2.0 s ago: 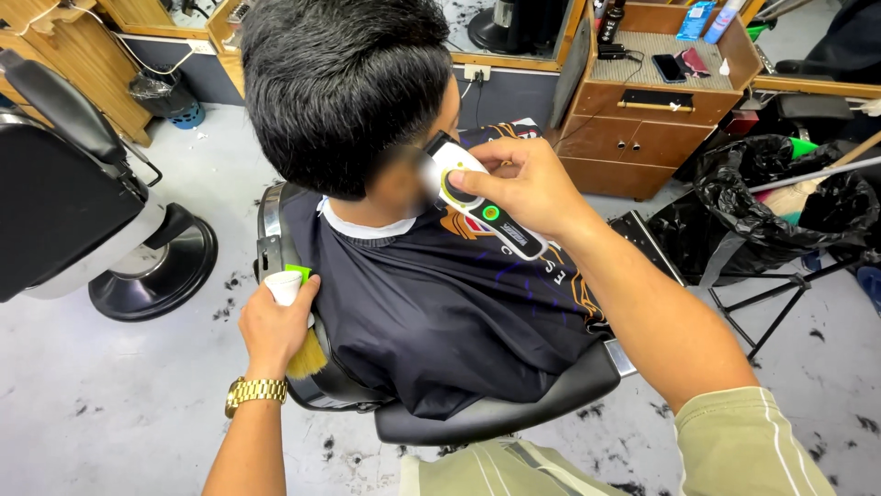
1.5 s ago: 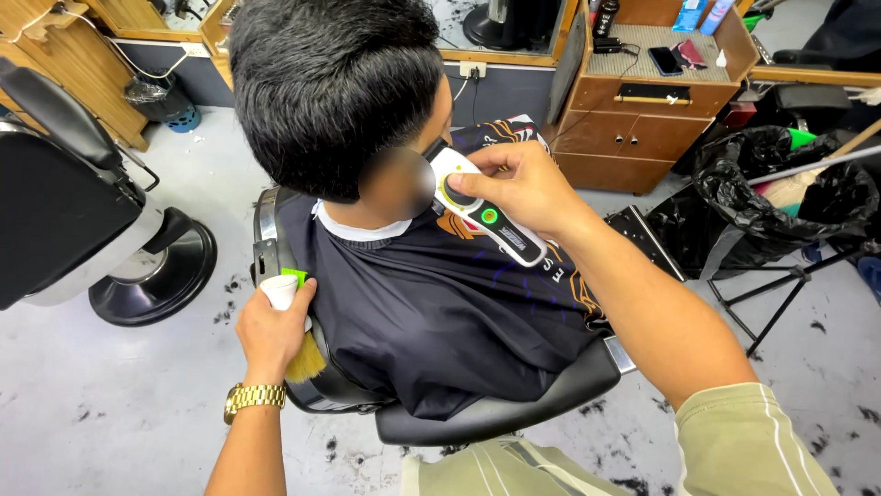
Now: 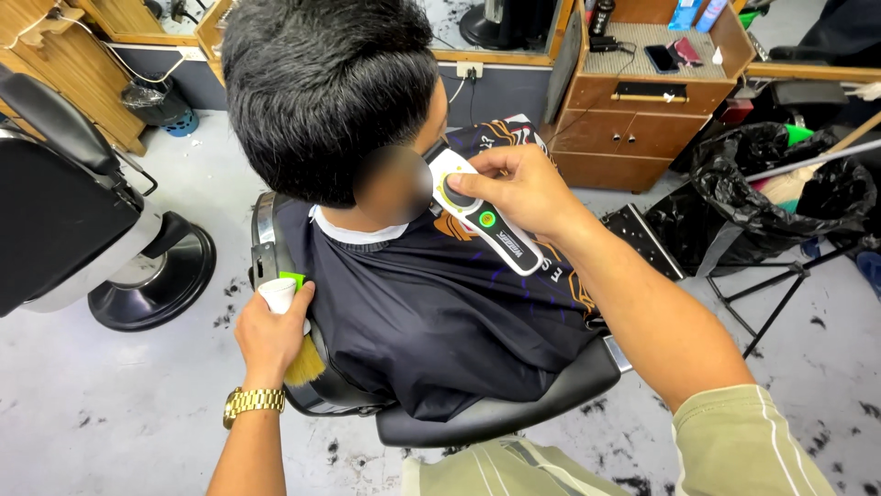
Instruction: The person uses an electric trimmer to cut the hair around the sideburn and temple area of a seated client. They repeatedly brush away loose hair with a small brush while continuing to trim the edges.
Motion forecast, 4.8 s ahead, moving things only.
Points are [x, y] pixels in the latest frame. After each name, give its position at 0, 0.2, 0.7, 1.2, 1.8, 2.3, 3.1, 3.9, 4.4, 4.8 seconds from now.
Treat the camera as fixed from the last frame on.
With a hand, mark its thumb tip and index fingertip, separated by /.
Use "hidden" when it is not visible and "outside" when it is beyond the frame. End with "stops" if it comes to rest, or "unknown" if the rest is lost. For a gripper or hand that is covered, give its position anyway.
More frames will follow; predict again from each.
white electric hair trimmer: [480, 209] [471, 205] [475, 207] [481, 213] [500, 228] [556, 346] [550, 335] [535, 328] [539, 334] [574, 336]
white-handled neck brush with green comb: [288, 324] [288, 324] [290, 323] [288, 324] [284, 327] [477, 282] [469, 222] [464, 214] [510, 249] [471, 321]
left hand: [314, 283]/[288, 301] [314, 285]/[289, 304] [314, 285]/[290, 304] [314, 287]/[289, 305] [305, 288]/[286, 302] [529, 300]/[559, 304] [520, 226]/[542, 226] [523, 214]/[532, 207] [508, 267]/[530, 211] [467, 342]/[481, 271]
right hand: [451, 182]/[454, 175] [446, 177]/[449, 168] [447, 179]/[450, 172] [453, 188]/[456, 180] [489, 198]/[487, 188] [533, 310]/[533, 315] [526, 314]/[521, 304] [510, 308]/[510, 299] [514, 312]/[517, 304] [555, 310]/[553, 301]

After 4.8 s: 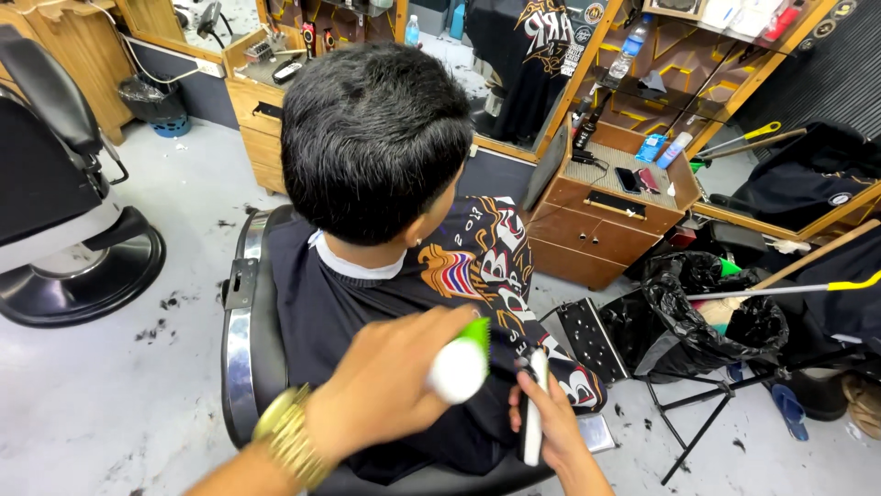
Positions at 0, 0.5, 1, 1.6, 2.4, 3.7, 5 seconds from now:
white electric hair trimmer: [534, 405] [565, 425] [565, 415] [554, 419] [523, 449] [562, 405] [452, 256]
white-handled neck brush with green comb: [457, 365] [246, 440] [272, 425] [257, 401] [250, 369] [395, 224] [350, 261]
black and chrome barber chair: [399, 393] [399, 393] [399, 393] [384, 367] [385, 377] [385, 360] [385, 360]
left hand: [449, 385]/[475, 319] [279, 436]/[269, 419] [298, 417]/[298, 411] [278, 380]/[275, 377] [267, 342]/[263, 336] [424, 264]/[449, 250] [366, 277]/[384, 239]
right hand: [520, 376]/[518, 367] [562, 406]/[558, 411] [565, 391]/[555, 397] [556, 402]/[545, 413] [531, 427]/[520, 428] [551, 375]/[552, 372] [447, 224]/[442, 227]

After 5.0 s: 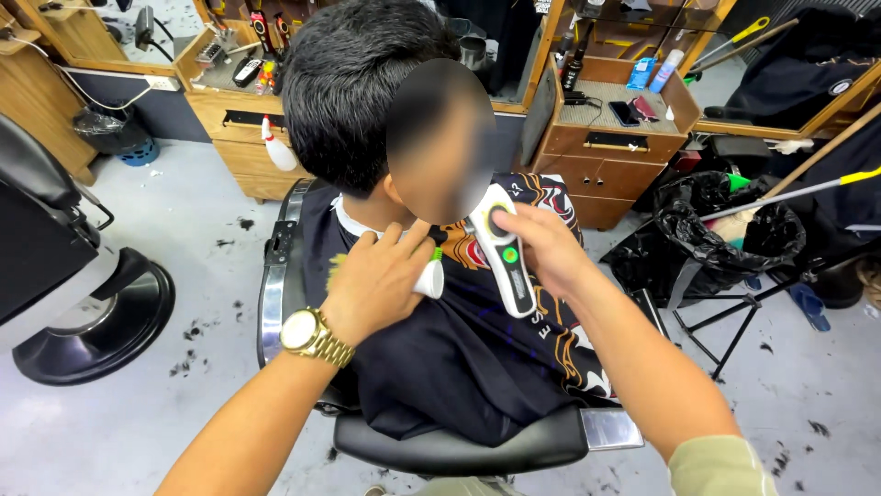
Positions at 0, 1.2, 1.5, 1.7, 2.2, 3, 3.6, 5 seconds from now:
white electric hair trimmer: [502, 248] [480, 221] [480, 219] [469, 212] [475, 215] [481, 222] [479, 222] [473, 217]
right hand: [493, 216]/[484, 218] [455, 199]/[459, 191] [459, 199]/[462, 190] [443, 199]/[447, 183] [445, 199]/[450, 185] [457, 204]/[461, 193] [456, 204]/[460, 190] [450, 200]/[454, 185]

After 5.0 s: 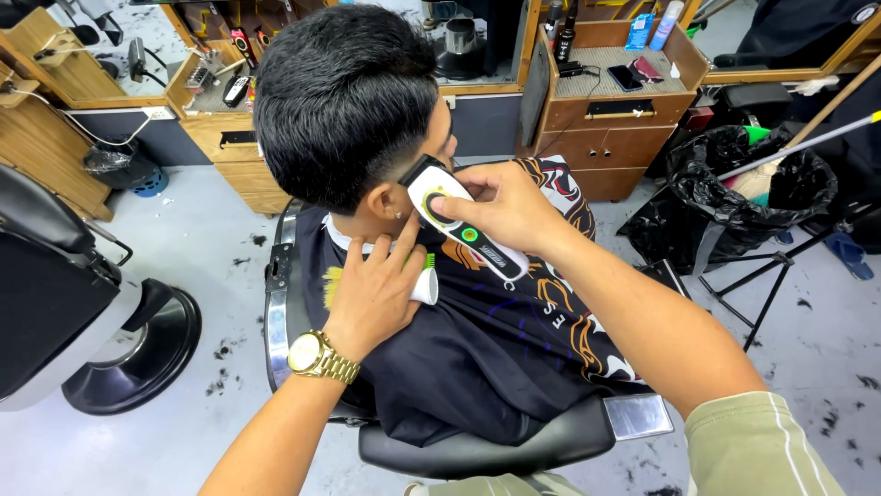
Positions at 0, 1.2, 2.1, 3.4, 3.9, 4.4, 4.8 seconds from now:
white electric hair trimmer: [463, 220] [468, 225] [467, 230] [450, 230] [455, 232] [457, 239] [451, 232]
right hand: [435, 207]/[439, 189] [445, 204]/[447, 196] [443, 207]/[448, 207] [434, 202]/[435, 208] stops

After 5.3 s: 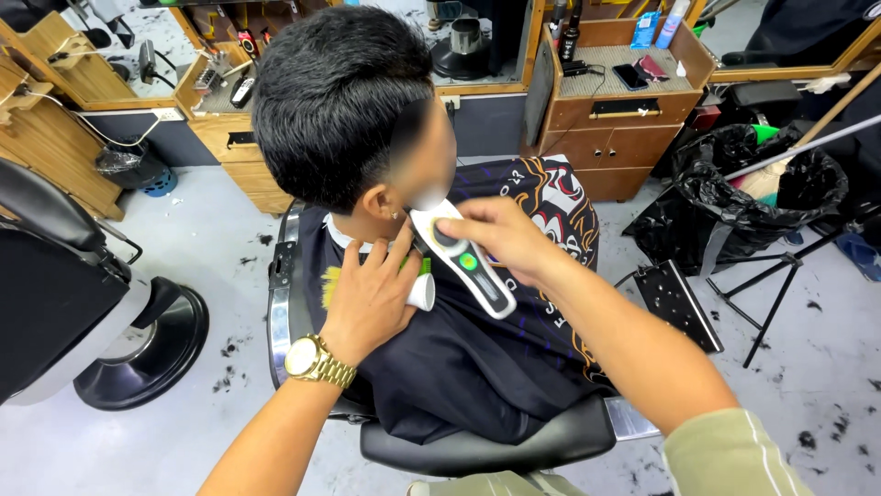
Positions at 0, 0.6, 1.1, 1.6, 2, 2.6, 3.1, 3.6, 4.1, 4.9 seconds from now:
white electric hair trimmer: [463, 255] [503, 406] [503, 412] [498, 407] [523, 354] [498, 266] [541, 258] [516, 263] [491, 240] [464, 227]
white-handled neck brush with green comb: [388, 289] [434, 267] [465, 219] [433, 247] [368, 331] [395, 299] [455, 291] [409, 304] [397, 278] [395, 277]
left hand: [407, 293]/[415, 256] [475, 277]/[496, 273] [461, 232]/[511, 197] [441, 252]/[477, 233] [368, 333]/[367, 286] [410, 306]/[419, 263] [461, 287]/[490, 259] [409, 307]/[429, 266] [413, 284]/[419, 244] [415, 283]/[417, 246]
right hand: [442, 226]/[443, 228] [487, 415]/[484, 381] [485, 419]/[482, 384] [480, 413]/[476, 382] [506, 362]/[501, 329] [481, 251]/[477, 255] [536, 229]/[534, 240] [495, 249]/[499, 246] [457, 237]/[465, 230] [441, 208]/[442, 201]

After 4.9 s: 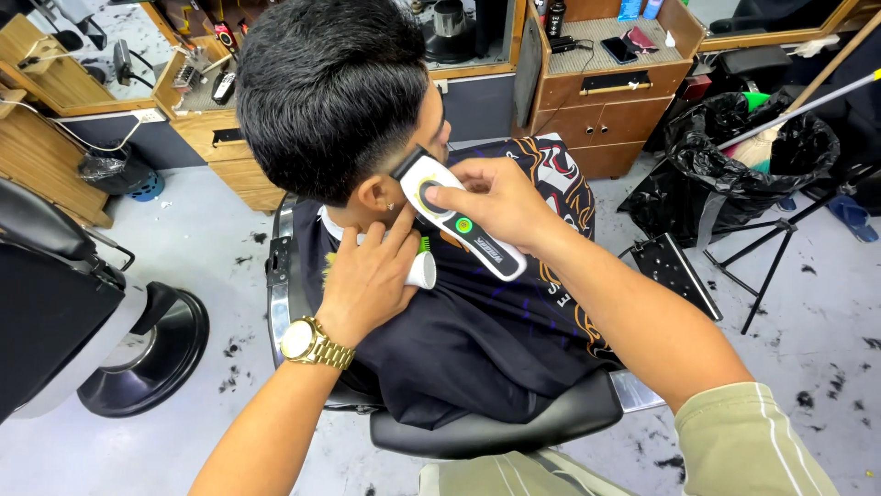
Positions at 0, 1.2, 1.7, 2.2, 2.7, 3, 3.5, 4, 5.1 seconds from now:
right hand: [433, 195]/[434, 188] [423, 199]/[426, 186] [432, 197]/[436, 195] [417, 190]/[419, 176] [422, 186]/[423, 179] [421, 189]/[421, 179] [428, 186]/[430, 186] stops

